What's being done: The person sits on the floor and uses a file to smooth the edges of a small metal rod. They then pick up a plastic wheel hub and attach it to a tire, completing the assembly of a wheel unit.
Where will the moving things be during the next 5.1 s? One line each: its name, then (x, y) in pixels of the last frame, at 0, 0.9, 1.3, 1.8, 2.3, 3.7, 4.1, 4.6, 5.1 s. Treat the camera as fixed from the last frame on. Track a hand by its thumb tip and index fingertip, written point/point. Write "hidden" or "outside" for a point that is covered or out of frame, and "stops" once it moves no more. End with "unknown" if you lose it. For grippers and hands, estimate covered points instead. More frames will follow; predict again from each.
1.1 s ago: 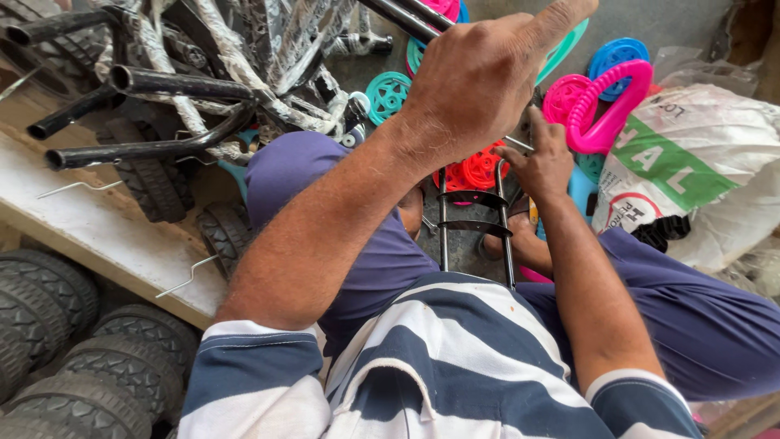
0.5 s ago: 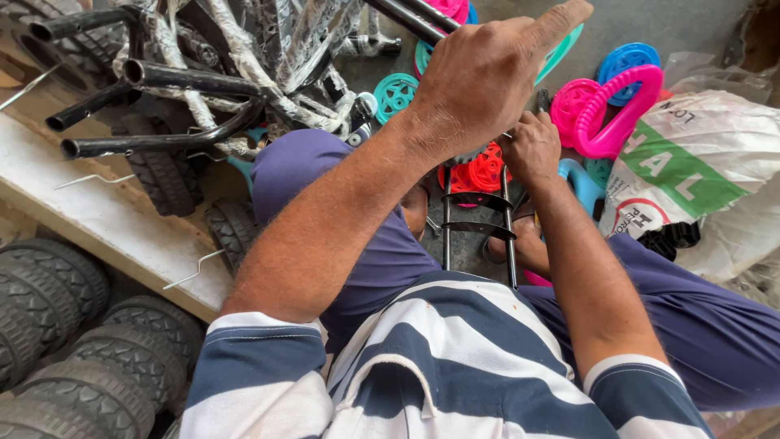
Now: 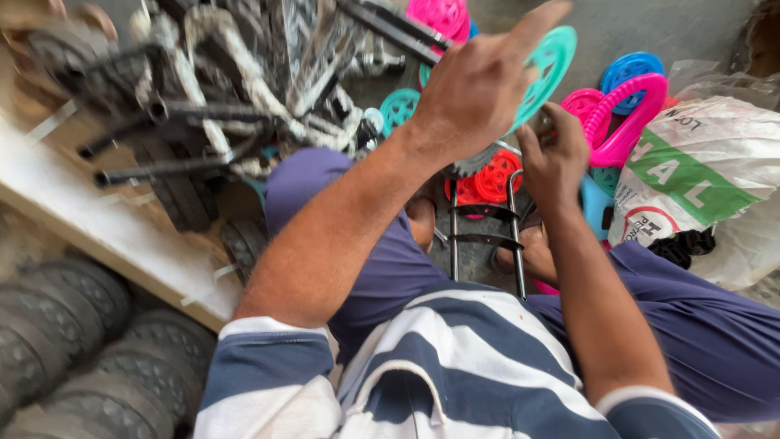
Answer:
teal plastic wheel hub: (540, 76) (676, 135) (729, 126) (766, 160) (730, 147) (633, 146) (647, 152) (648, 161) (631, 168)
black tire with bent metal axle: (470, 159) (491, 126) (494, 126) (594, 119) (611, 116) (614, 134) (637, 140) (644, 148) (641, 155)
left hand: (532, 72)/(553, 7) (496, 130)/(455, 76) (495, 123)/(454, 85) (579, 125)/(519, 67) (607, 135)/(540, 65) (603, 150)/(555, 87) (603, 156)/(568, 84) (605, 167)/(580, 88) (615, 178)/(575, 89)
right hand: (512, 134)/(539, 108) (665, 153)/(649, 148) (711, 154)/(697, 153) (733, 176)/(744, 161) (697, 170)/(704, 157) (618, 190)/(650, 140) (641, 180)/(679, 159) (649, 172)/(714, 151) (636, 173)/(683, 150)

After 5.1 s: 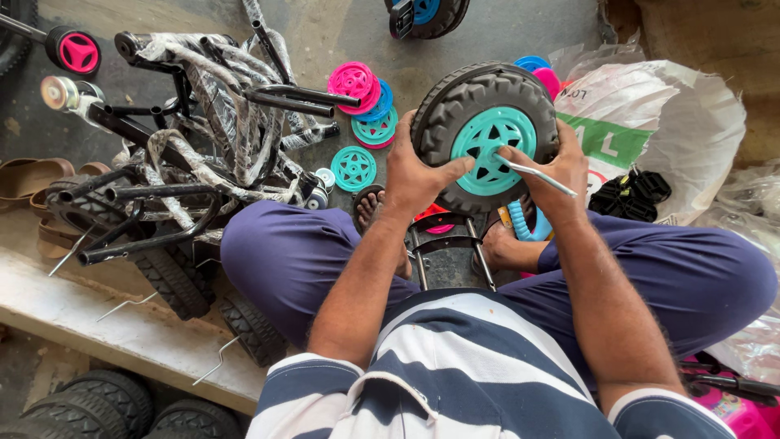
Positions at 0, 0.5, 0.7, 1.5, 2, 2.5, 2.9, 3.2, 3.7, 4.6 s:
black tire with bent metal axle: (486, 139) (480, 141) (486, 135) (440, 137) (433, 134) (428, 137) (459, 152) (454, 151) (381, 112) (315, 114)
small black bushing: hidden hidden hidden hidden (585, 131) (571, 138) (485, 165) (480, 161) (416, 103) (353, 112)
left hand: (472, 162)/(420, 110) (469, 165)/(420, 113) (460, 158)/(423, 108) (389, 125)/(400, 123) (376, 129)/(412, 117) (373, 124)/(407, 116) (411, 137)/(428, 123) (408, 141)/(418, 123) (342, 111)/(362, 95) (279, 117)/(308, 95)
right hand: (498, 154)/(539, 123) (525, 149)/(549, 118) (544, 149)/(541, 126) (575, 149)/(581, 135) (586, 146)/(602, 123) (565, 150)/(577, 126) (487, 180)/(499, 153) (489, 179)/(498, 160) (446, 125)/(457, 89) (449, 131)/(448, 122)

